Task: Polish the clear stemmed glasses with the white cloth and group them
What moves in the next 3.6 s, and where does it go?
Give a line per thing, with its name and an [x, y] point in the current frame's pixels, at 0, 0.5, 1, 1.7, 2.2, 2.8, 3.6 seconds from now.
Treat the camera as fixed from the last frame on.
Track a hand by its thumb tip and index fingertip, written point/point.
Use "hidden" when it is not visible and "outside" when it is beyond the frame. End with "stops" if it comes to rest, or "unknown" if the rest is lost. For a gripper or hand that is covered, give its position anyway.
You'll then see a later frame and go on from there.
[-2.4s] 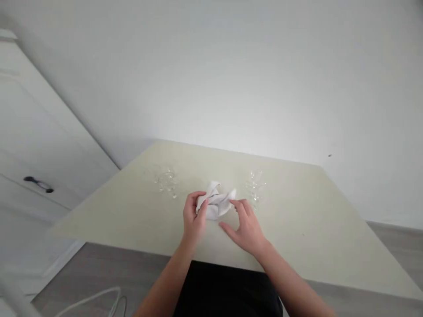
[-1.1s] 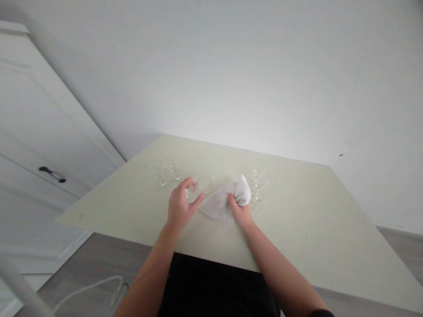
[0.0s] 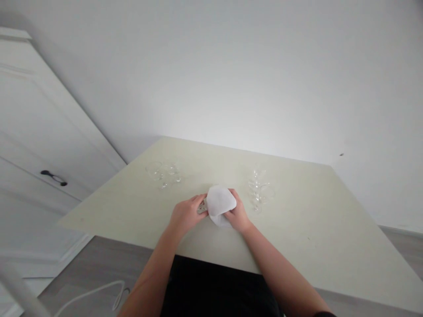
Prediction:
white cloth: [221, 203] [224, 210] stops
clear stemmed glass: [209, 205] [212, 213] [217, 214] [216, 209] [215, 209] [216, 213] [217, 209]
left hand: [206, 211]/[209, 199] [207, 208]/[203, 214] [212, 218]/[210, 222] [210, 208]/[207, 216] [207, 208]/[205, 211] [208, 211]/[205, 219] [211, 208]/[207, 216]
right hand: [220, 208]/[218, 198] [221, 202]/[220, 200] [225, 198]/[225, 197] [223, 199]/[222, 198] unknown

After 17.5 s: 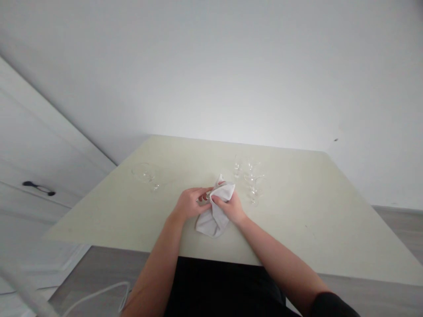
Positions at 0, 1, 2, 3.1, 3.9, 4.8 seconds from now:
white cloth: hidden [218, 213] [218, 207] [222, 202] [219, 206] [221, 216]
left hand: [210, 202]/[214, 190] [200, 188]/[198, 197] [200, 185]/[200, 193] [193, 176]/[188, 191] [195, 179]/[190, 194] [198, 181]/[193, 196]

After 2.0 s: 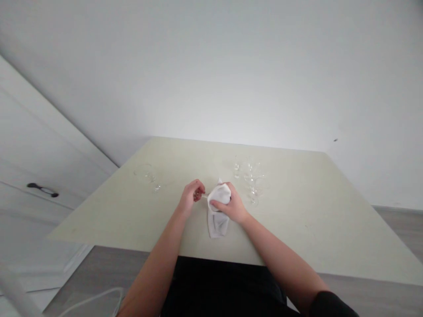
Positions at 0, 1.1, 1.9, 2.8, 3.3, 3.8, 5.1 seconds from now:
white cloth: [219, 208] [222, 203] [220, 207] [221, 217] [223, 216] [224, 215] hidden
left hand: [201, 185]/[201, 194] [193, 177]/[188, 192] [196, 180]/[191, 195] [199, 181]/[194, 197] [199, 183]/[194, 198] [201, 182]/[196, 199] [199, 180]/[194, 196]
right hand: [211, 203]/[215, 192] [245, 180]/[222, 182] [216, 200]/[218, 196] [209, 205]/[213, 211] [211, 208]/[214, 208] [210, 209]/[219, 209] unknown

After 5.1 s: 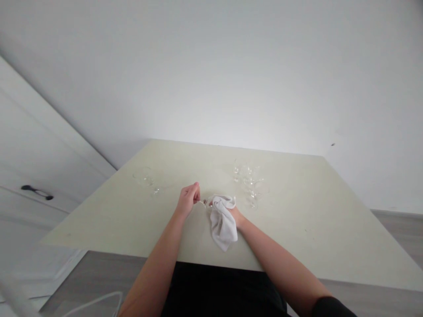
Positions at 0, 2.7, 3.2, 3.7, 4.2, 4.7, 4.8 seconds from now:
white cloth: hidden [226, 200] [212, 224] [209, 216] [209, 218] [208, 223] [209, 230]
clear stemmed glass: [213, 203] [227, 188] [206, 200] [210, 197] [211, 198] stops
left hand: [199, 183]/[193, 199] [206, 191]/[208, 201] [204, 207]/[215, 195] [208, 204]/[216, 189] [206, 203]/[215, 189] [205, 201]/[215, 190] [203, 201]/[216, 194]

